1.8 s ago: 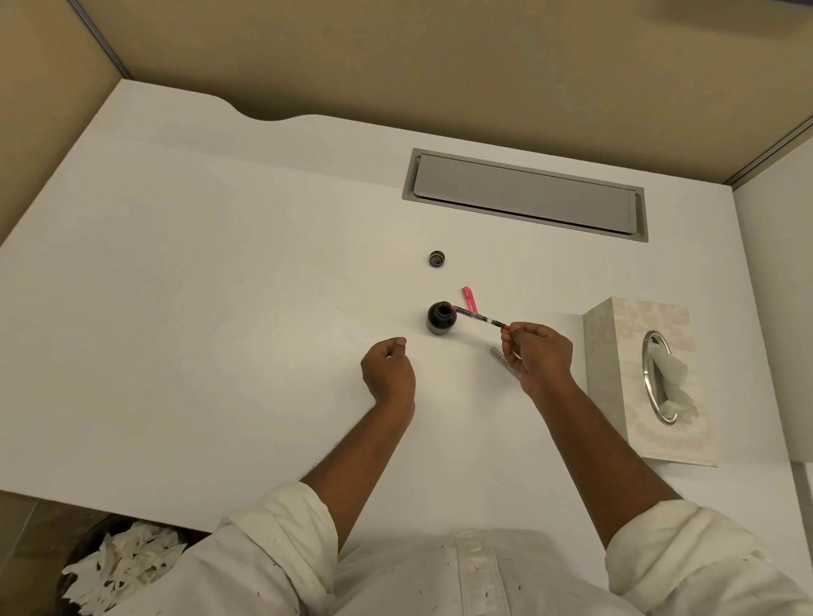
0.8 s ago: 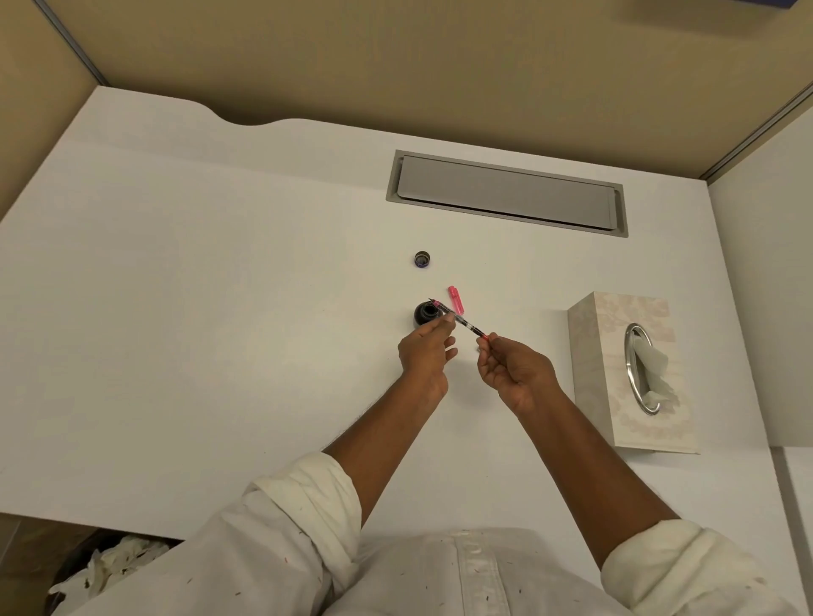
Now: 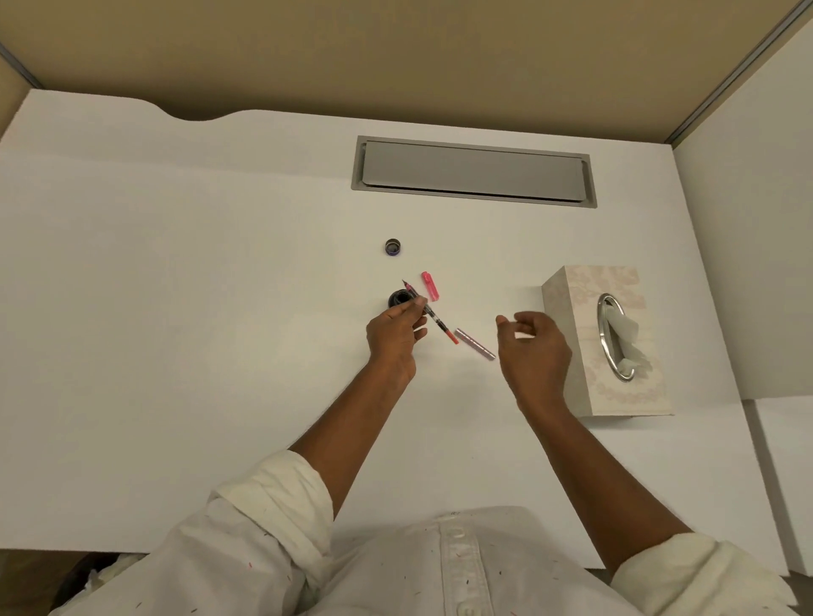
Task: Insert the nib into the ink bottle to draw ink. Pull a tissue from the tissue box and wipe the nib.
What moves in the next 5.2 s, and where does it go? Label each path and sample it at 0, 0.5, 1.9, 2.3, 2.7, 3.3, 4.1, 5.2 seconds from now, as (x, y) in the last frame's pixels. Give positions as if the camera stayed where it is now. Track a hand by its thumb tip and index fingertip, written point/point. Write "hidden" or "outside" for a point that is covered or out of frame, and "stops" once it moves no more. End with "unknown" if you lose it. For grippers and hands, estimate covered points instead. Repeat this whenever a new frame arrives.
fountain pen nib section with red-tipped converter: (431, 312) (429, 316) (433, 319) (433, 320) (449, 321) (606, 340) (619, 359) (616, 358)
white tissue: (625, 339) (625, 339) (656, 342) (658, 348) (653, 341) (654, 343) (671, 344) (717, 329)
left hand: (425, 301)/(423, 303) (423, 305)/(421, 305) (425, 308)/(423, 307) (427, 308)/(425, 308) (445, 310)/(445, 309) (603, 330)/(605, 326) (619, 349)/(608, 346) (617, 350)/(605, 348)
right hand: (505, 315)/(513, 318) (622, 345)/(666, 334) (685, 344)/(675, 346) (702, 351)/(688, 347) (628, 342)/(658, 346) (640, 344)/(650, 357) (667, 335)/(660, 337) (719, 311)/(721, 306)

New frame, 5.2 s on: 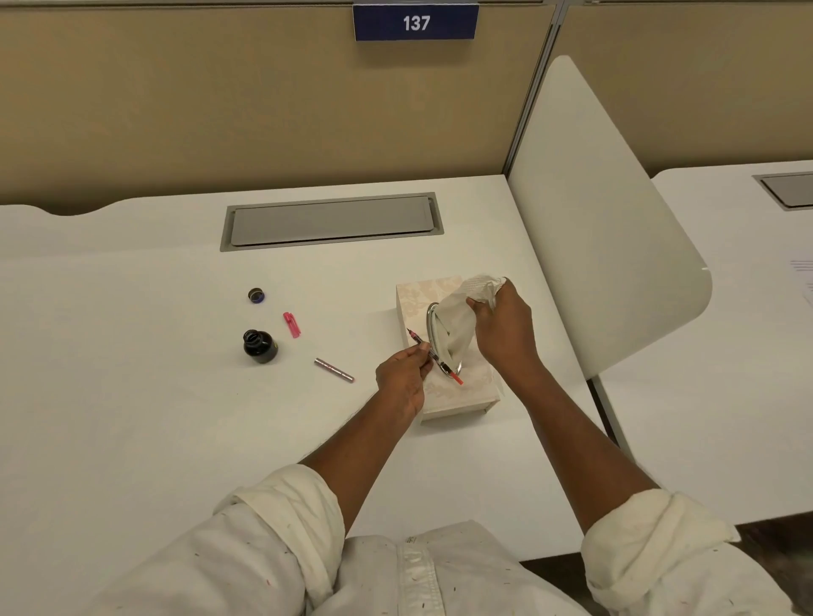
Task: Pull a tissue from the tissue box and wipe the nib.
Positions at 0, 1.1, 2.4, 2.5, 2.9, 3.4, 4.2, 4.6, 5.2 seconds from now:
fountain pen nib section with red-tipped converter: (436, 357) (366, 359) (173, 372) (170, 369) (165, 363) (183, 368) stops
white tissue: (464, 311) (518, 248) (250, 317) (238, 328) (205, 313) (189, 319) (174, 320) (164, 321) (184, 319)
left hand: (431, 350)/(429, 350) (351, 353)/(358, 353) (167, 359)/(168, 356) (164, 356)/(164, 353) (159, 347)/(167, 346) (175, 350)/(187, 349) (182, 351)/(188, 357) (186, 350)/(189, 359) (187, 348)/(186, 364)
right hand: (479, 297)/(480, 293) (550, 224)/(579, 197) (232, 308)/(271, 296) (245, 295)/(244, 306) (214, 315)/(213, 309) (200, 328)/(200, 315) (204, 317)/(179, 313) (192, 330)/(167, 311) (197, 325)/(191, 318)

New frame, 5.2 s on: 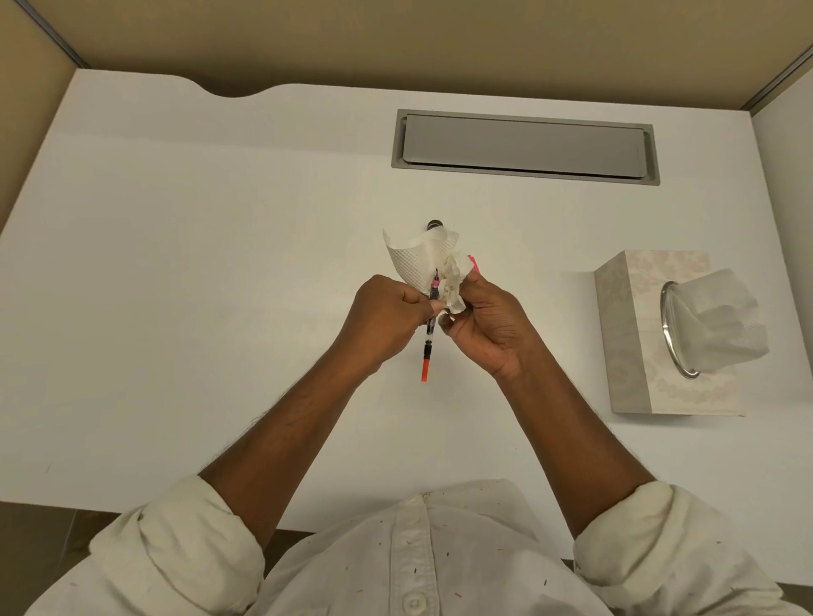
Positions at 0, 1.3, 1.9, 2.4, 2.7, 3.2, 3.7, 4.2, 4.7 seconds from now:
fountain pen nib section with red-tipped converter: (431, 325) (419, 329) (417, 337) (410, 340) (414, 338) (421, 340) (422, 341) (414, 336) (412, 332)
white tissue: (429, 263) (458, 273) (446, 301) (441, 315) (444, 315) (452, 314) (452, 314) (460, 299) (462, 294)
left hand: (442, 302)/(433, 318) (431, 306)/(423, 316) (420, 324)/(419, 327) (407, 324)/(409, 327) (406, 316)/(409, 327) (423, 320)/(412, 330) (430, 326)/(421, 332) (429, 317)/(420, 323) (428, 311)/(418, 316)
right hand: (446, 274)/(435, 263) (450, 275)/(438, 268) (438, 288)/(430, 271) (452, 265)/(428, 283) (428, 292)/(430, 286) (434, 297)/(436, 289) (433, 296)/(436, 290) (452, 278)/(454, 273) (465, 288)/(464, 271)

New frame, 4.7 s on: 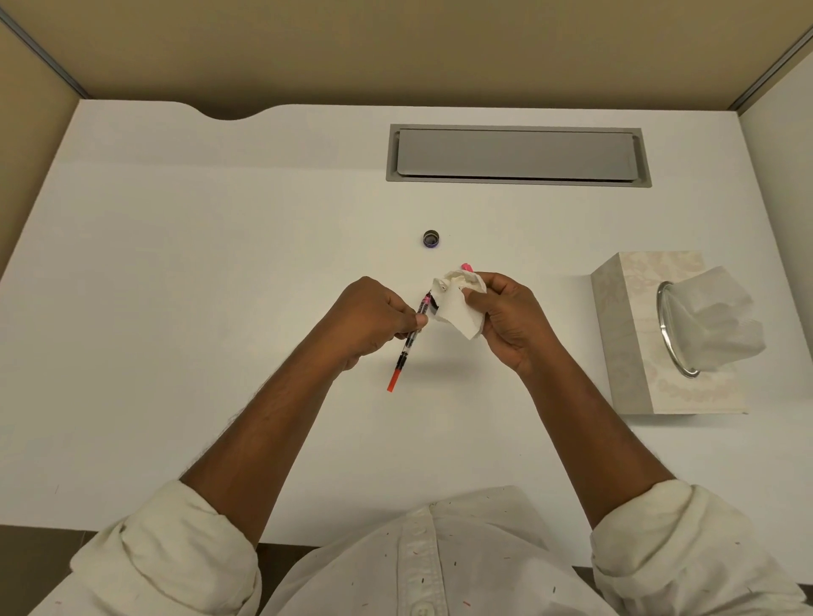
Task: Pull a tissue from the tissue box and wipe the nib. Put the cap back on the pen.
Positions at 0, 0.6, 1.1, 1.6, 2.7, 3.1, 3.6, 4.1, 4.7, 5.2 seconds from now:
fountain pen nib section with red-tipped converter: (409, 342) (389, 341) (404, 337) (419, 323) (449, 322) (440, 312) (448, 305) (472, 290) (504, 302) (511, 305)
white tissue: (459, 302) (443, 300) (441, 288) (441, 288) (425, 301) (416, 297) (420, 289) (437, 279) (461, 290) (467, 292)
left hand: (424, 320)/(415, 325) (400, 319)/(398, 325) (412, 314)/(414, 314) (425, 298)/(426, 292) (446, 302)/(450, 296) (432, 296)/(437, 295) (436, 283)/(446, 285) (460, 272)/(457, 271) (488, 281)/(486, 284) (494, 283)/(494, 288)
right hand: (461, 296)/(459, 279) (451, 289)/(465, 283) (459, 288)/(465, 269) (439, 294)/(445, 284) (444, 309)/(435, 303) (518, 333)/(533, 320) (539, 351)/(534, 351) (554, 374)/(561, 371) (593, 390)/(608, 391) (597, 389)/(611, 389)

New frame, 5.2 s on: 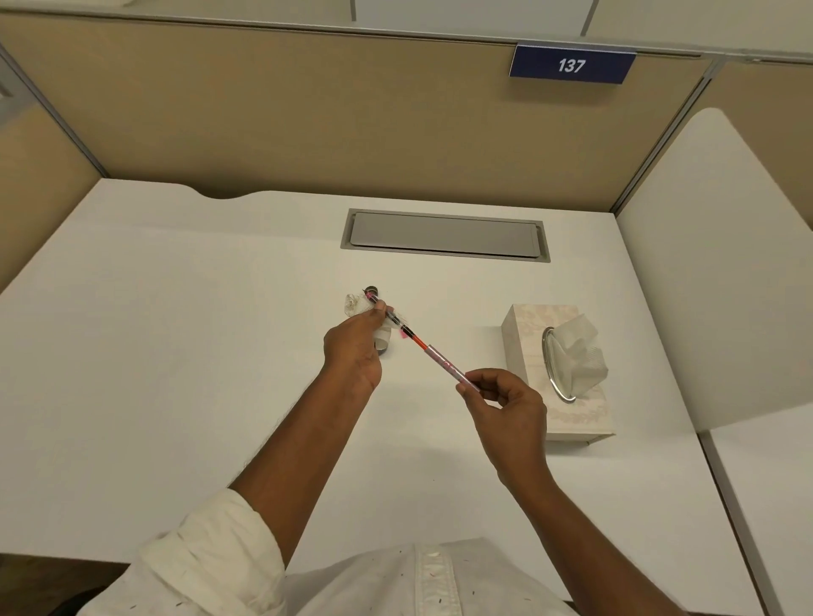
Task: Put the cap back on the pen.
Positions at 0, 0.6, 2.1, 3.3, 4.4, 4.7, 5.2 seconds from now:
fountain pen nib section with red-tipped converter: (398, 321) (399, 324) (409, 332) (418, 331) (420, 344) (417, 345) (425, 354)
silvery pink pen barrel: (452, 368) (403, 322) (401, 345) (470, 368) (418, 418) (397, 410) (396, 403)
white tissue: (363, 310) (369, 319) (384, 327) (394, 326) (394, 337) (393, 337) (400, 345)
left hand: (386, 305)/(383, 307) (394, 314)/(394, 316) (409, 329)/(411, 326) (419, 332)/(418, 328) (423, 343)/(420, 339) (423, 345)/(420, 342) (432, 354)/(427, 354)
right hand: (459, 386)/(463, 382) (448, 384)/(449, 369) (464, 366)/(435, 399) (465, 372)/(439, 401) (448, 393)/(452, 395) (448, 396)/(446, 399) (438, 394)/(445, 385)

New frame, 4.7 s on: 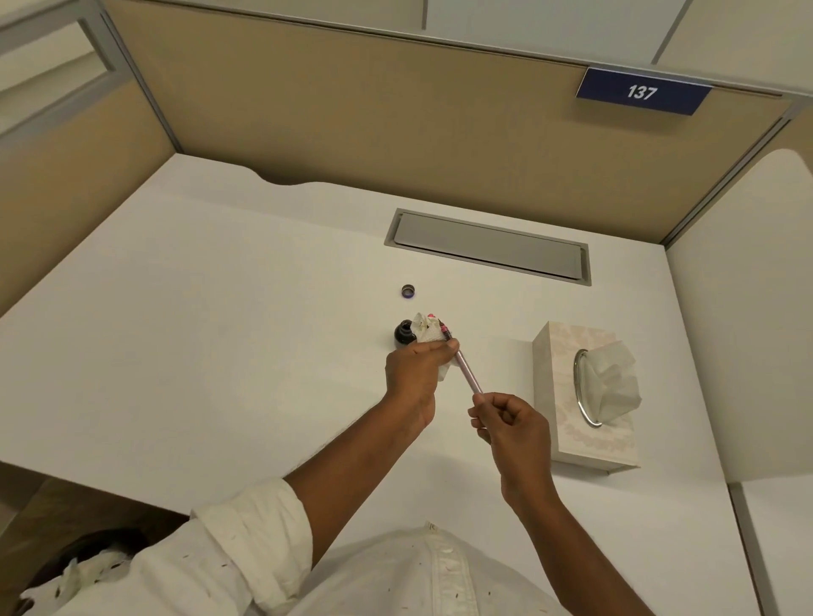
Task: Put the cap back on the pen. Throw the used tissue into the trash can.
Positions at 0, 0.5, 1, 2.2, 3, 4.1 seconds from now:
fountain pen nib section with red-tipped converter: (453, 344) (459, 354) (471, 358) (455, 374) (451, 375) (448, 376)
silvery pink pen barrel: (469, 373) (469, 381) (475, 379) (462, 389) stops
white tissue: (431, 333) (437, 341) (444, 348) (331, 378) (344, 371) (346, 372)
left hand: (459, 345)/(456, 341) (467, 355)/(461, 354) (482, 361)/(474, 360) (343, 396)/(347, 383) (356, 389)/(359, 377) (359, 390)/(360, 378)
right hand: (477, 398)/(475, 401) (467, 394)/(475, 387) (474, 388)/(475, 386) (461, 396)/(460, 400) (459, 393)/(461, 395) (453, 395)/(460, 395)

